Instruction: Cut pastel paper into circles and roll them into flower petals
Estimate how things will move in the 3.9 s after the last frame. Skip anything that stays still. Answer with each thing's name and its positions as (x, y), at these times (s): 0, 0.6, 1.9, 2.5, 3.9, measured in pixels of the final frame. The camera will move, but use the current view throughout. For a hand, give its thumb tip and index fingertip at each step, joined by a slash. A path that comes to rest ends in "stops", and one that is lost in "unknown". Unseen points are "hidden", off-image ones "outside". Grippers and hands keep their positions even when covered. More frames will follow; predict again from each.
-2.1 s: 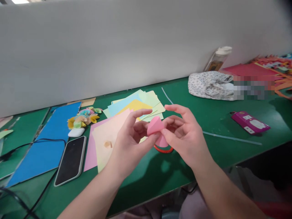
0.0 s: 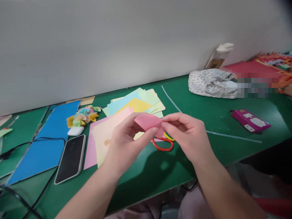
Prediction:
folded pink paper circle: (150, 123) (155, 124) (158, 131) (153, 129) (158, 127)
left hand: (157, 126)/(157, 122) (154, 129)/(157, 130) (154, 125)/(152, 114) (151, 136)/(153, 116) (151, 132)/(147, 129)
right hand: (161, 123)/(159, 123) (158, 126)/(158, 127) (167, 127)/(157, 130) (159, 130)/(155, 125) (168, 126)/(167, 125)

